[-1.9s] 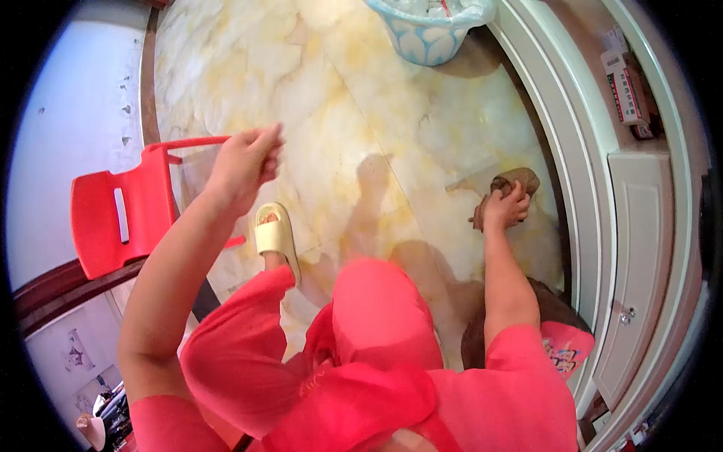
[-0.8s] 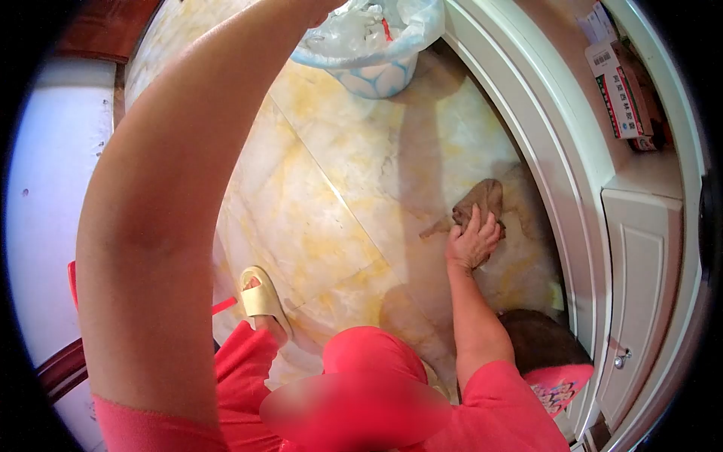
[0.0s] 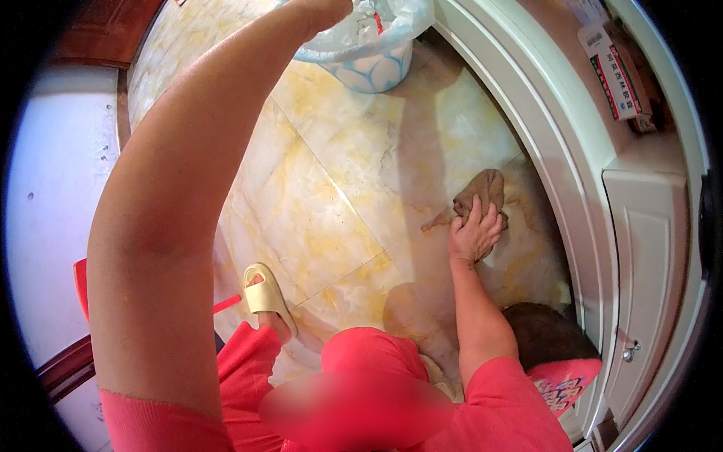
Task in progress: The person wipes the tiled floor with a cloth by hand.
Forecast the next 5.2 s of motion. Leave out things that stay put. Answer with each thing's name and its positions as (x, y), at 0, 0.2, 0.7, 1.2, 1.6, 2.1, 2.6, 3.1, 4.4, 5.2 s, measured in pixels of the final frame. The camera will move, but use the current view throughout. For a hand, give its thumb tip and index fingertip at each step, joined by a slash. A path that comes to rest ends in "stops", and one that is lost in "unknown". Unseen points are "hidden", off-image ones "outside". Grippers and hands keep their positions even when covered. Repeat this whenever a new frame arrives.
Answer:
brown cleaning cloth: (480, 197) (481, 196) (481, 199) (527, 217) (352, 215) (548, 238) (480, 82) (439, 68) (350, 235) (287, 238)
left hand: outside (355, 1)/outside (268, 231)/(270, 214) (217, 310)/(222, 307) (278, 283)/(284, 279) (402, 220)/(384, 168) (404, 227)/(386, 169) (403, 223)/(385, 166) (223, 300)/(228, 288) (207, 319)/(211, 309)
right hand: (463, 218)/(478, 197) (463, 217)/(478, 197) (476, 223)/(489, 202) (538, 187)/(537, 192) (365, 223)/(352, 206) (556, 234)/(560, 248) (482, 81)/(485, 71) (451, 85)/(438, 63) (345, 230)/(352, 208) (306, 249)/(288, 249)

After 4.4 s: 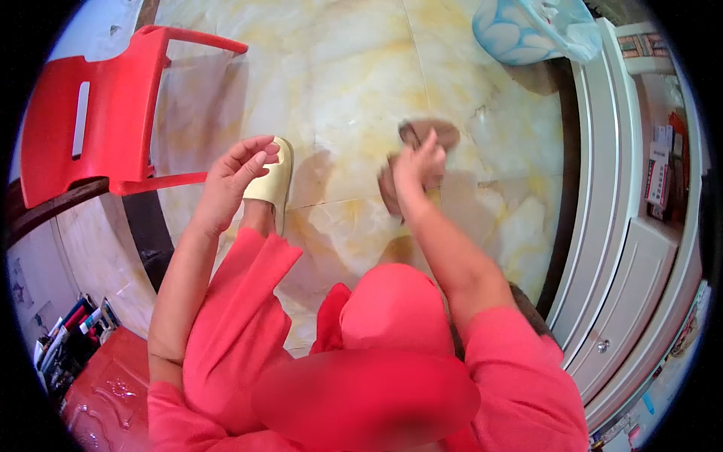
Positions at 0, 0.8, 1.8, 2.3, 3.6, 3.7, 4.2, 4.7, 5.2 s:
brown cleaning cloth: (416, 156) (355, 122) (332, 92) (216, 127) (360, 40) (366, 43) (460, 128) (504, 106) (433, 24)
left hand: (264, 154)/(272, 141) (206, 177)/(217, 165) (166, 181)/(178, 174) (88, 191)/(98, 191) (295, 41)/(269, 27) (298, 30)/(269, 15) (318, 24)/outside unknown
right hand: (413, 149)/(435, 132) (370, 145)/(350, 135) (339, 104)/(328, 81) (221, 139)/(210, 135) (368, 54)/(354, 44) (392, 55)/(375, 36) (457, 120)/(483, 116) (521, 98)/(531, 94) (428, 23)/(439, 11)

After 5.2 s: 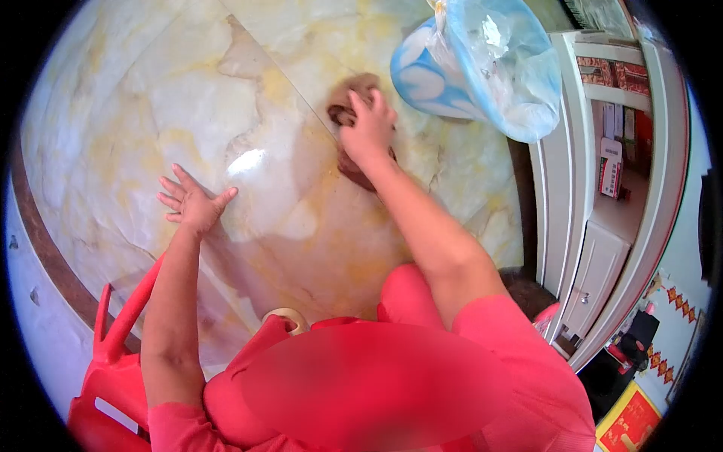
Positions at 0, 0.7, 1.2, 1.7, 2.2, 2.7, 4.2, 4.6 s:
brown cleaning cloth: (356, 122) (396, 95) (437, 114) (354, 65) (407, 53) (344, 26) (342, 228) (273, 119)
blue and white waste bin with plastic liner: (479, 68) (514, 127) (526, 184) stops
right hand: (351, 124)/(353, 95) (412, 74)/(461, 74) (451, 102)/(469, 101) (374, 59)/(365, 38) (420, 43)/(417, 28) (349, 37)/(338, 15) (336, 237)/(362, 209) (287, 116)/(312, 97)

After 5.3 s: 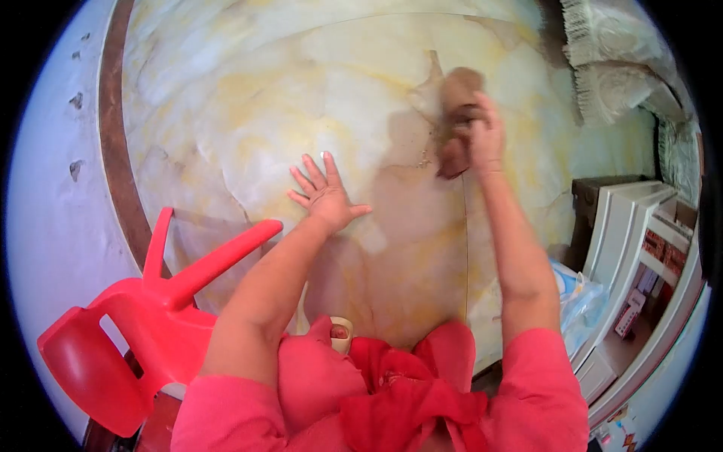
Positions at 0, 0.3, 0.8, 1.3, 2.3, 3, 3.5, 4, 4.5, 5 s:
brown cleaning cloth: (459, 120) (472, 91) (354, 139) (454, 108) (402, 166) (395, 187) (473, 215) (603, 356) (579, 350) (591, 353)
right hand: (478, 122)/(475, 95) (460, 80)/(468, 58) (373, 129)/(350, 141) (466, 113)/(447, 92) (400, 200)/(415, 148) (404, 201)/(396, 175) (477, 223)/(487, 191) (609, 365)/(623, 343) (594, 356)/(603, 339) (599, 362)/(614, 343)

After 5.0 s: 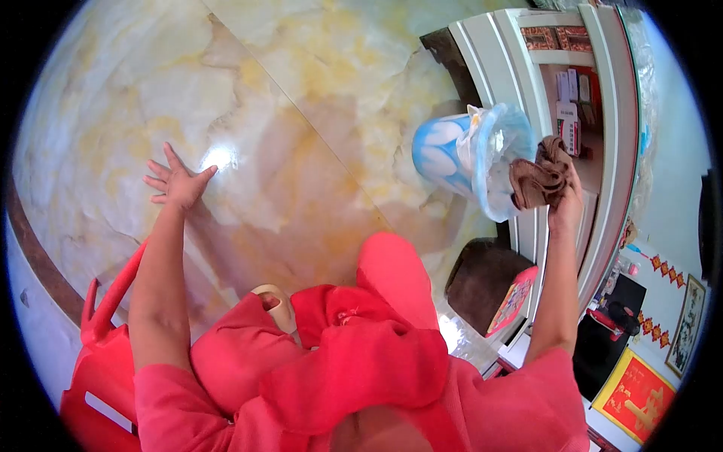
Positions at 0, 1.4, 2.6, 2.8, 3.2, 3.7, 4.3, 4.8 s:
brown cleaning cloth: (540, 176) (571, 177) (374, 183) (349, 175) (349, 175) (349, 175) (349, 175) (306, 167)
right hand: (558, 183)/(563, 156) (600, 207)/(610, 190) (401, 207)/(404, 188) (389, 220)/(390, 211) (382, 221)/(384, 216) (476, 194)/(476, 192) (452, 183)/(453, 178) (318, 183)/(321, 162)

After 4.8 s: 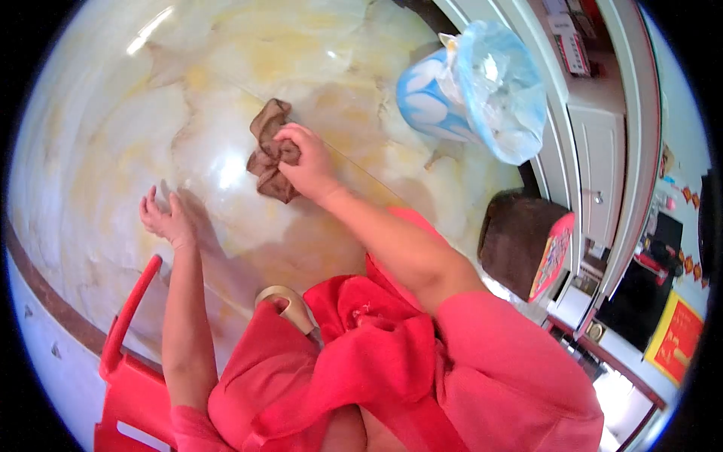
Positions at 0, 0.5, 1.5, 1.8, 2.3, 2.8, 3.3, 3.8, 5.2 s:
brown cleaning cloth: (272, 153) (462, 209) (427, 180) (346, 153) (345, 164) (373, 248) (260, 129) (386, 42) (230, 17)
left hand: (171, 194)/(153, 188) (172, 199)/(152, 197) (168, 210)/(155, 203) (162, 204)/(151, 200) (169, 190)/(146, 194) (174, 181)/(154, 182) (174, 182)/(151, 185) (172, 185)/(151, 185) (154, 207)/(138, 218)
right hand: (286, 166)/(283, 142) (466, 212)/(482, 204) (425, 210)/(426, 183) (348, 183)/(345, 146) (354, 196)/(345, 163) (349, 280)/(378, 251) (244, 136)/(282, 122) (372, 37)/(421, 28) (219, 45)/(222, 15)

